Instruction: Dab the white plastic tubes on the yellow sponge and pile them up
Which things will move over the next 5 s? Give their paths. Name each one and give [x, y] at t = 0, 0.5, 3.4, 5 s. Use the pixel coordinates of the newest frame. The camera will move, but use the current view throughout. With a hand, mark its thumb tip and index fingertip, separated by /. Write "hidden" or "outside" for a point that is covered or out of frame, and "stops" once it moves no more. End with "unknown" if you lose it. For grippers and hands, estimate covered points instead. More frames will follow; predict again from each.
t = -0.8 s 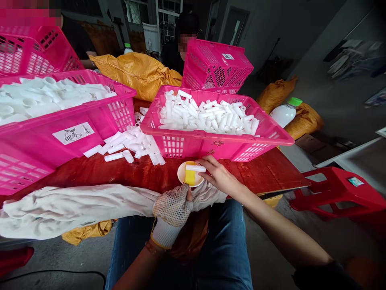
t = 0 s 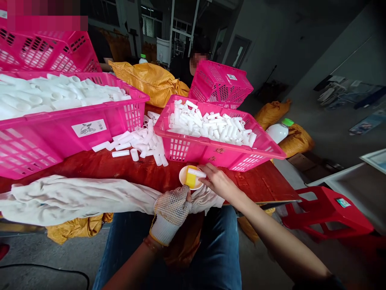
long white cloth: [109, 197] [108, 196] [142, 198] [109, 198]
left hand: [186, 194]/[186, 193] [187, 193]/[186, 194] [190, 218]/[188, 210] [188, 193]/[186, 193]
right hand: [201, 177]/[196, 170] [200, 177]/[196, 171] [245, 115]/[244, 119] [203, 188]/[195, 179]

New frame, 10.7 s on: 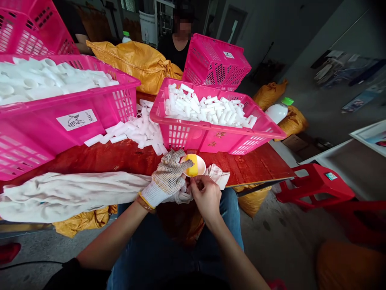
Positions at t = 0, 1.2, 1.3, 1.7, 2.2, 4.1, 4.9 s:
long white cloth: [109, 190] [112, 189] [114, 189] [113, 189] [108, 190] [94, 194] [105, 193]
right hand: [193, 179]/[193, 182] [196, 176]/[194, 185] [196, 176]/[195, 185] [197, 179]/[195, 186] [198, 180]/[198, 191] [199, 166]/[201, 170] [204, 178]/[205, 179]

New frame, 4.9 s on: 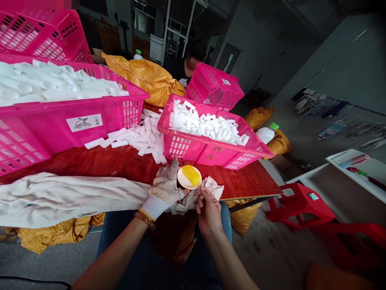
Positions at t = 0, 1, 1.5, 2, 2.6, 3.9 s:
white plastic tube: hidden hidden hidden [249, 129] [206, 171] [200, 176]
long white cloth: [106, 196] [130, 187] [111, 192] [115, 193] [120, 191] [120, 191]
left hand: [186, 188]/[180, 160] [170, 200]/[174, 198] [169, 206]/[174, 201] [171, 199]/[180, 192] [183, 187]/[177, 172] [190, 186]/[180, 167]
right hand: [203, 188]/[203, 190] [207, 193]/[204, 192] [207, 122]/[217, 127] [246, 131]/[241, 128] [209, 174]/[204, 167] [207, 180]/[199, 173]

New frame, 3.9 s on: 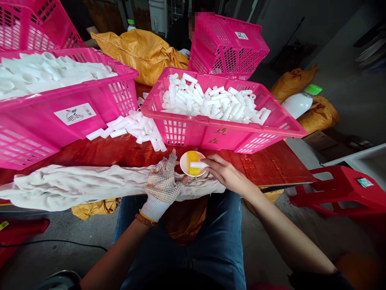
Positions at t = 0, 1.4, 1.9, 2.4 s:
white plastic tube: [199, 165] [208, 164] [208, 166] [206, 174]
long white cloth: [112, 182] hidden [116, 191] [116, 191]
right hand: [206, 169]/[197, 161] [217, 168]/[212, 171] [219, 171]/[213, 166] [215, 180]/[206, 172]

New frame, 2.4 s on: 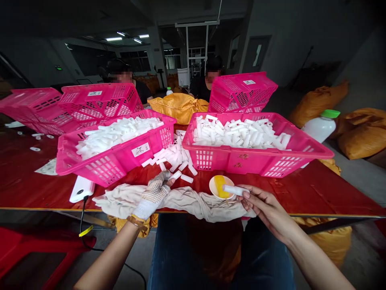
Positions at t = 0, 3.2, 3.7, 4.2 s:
white plastic tube: [235, 190] [171, 186] [164, 195] [182, 195]
long white cloth: [172, 201] [212, 208] [214, 208] [202, 206]
left hand: [173, 178]/[172, 175] [173, 200]/[170, 197] [171, 206]/[174, 203] [153, 201]/[151, 195]
right hand: [243, 194]/[235, 189] [173, 207]/[177, 205] [177, 210]/[177, 212] [181, 206]/[183, 196]

